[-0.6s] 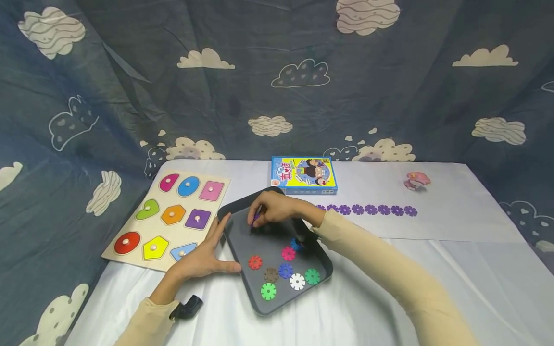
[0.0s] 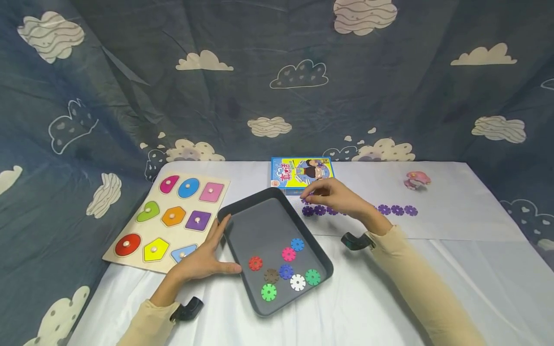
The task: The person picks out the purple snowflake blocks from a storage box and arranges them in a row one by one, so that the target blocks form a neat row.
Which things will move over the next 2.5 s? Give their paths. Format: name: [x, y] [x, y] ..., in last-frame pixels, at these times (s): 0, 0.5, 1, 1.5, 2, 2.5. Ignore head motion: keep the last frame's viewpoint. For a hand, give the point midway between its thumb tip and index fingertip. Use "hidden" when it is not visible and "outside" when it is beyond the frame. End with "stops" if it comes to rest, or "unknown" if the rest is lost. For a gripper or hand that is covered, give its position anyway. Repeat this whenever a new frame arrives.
purple snowflake block: [306, 200] [366, 190] [402, 194] [421, 203] [424, 210] [425, 209]
right hand: [312, 200] [370, 189] [406, 190] [427, 199] [432, 207] [435, 208]

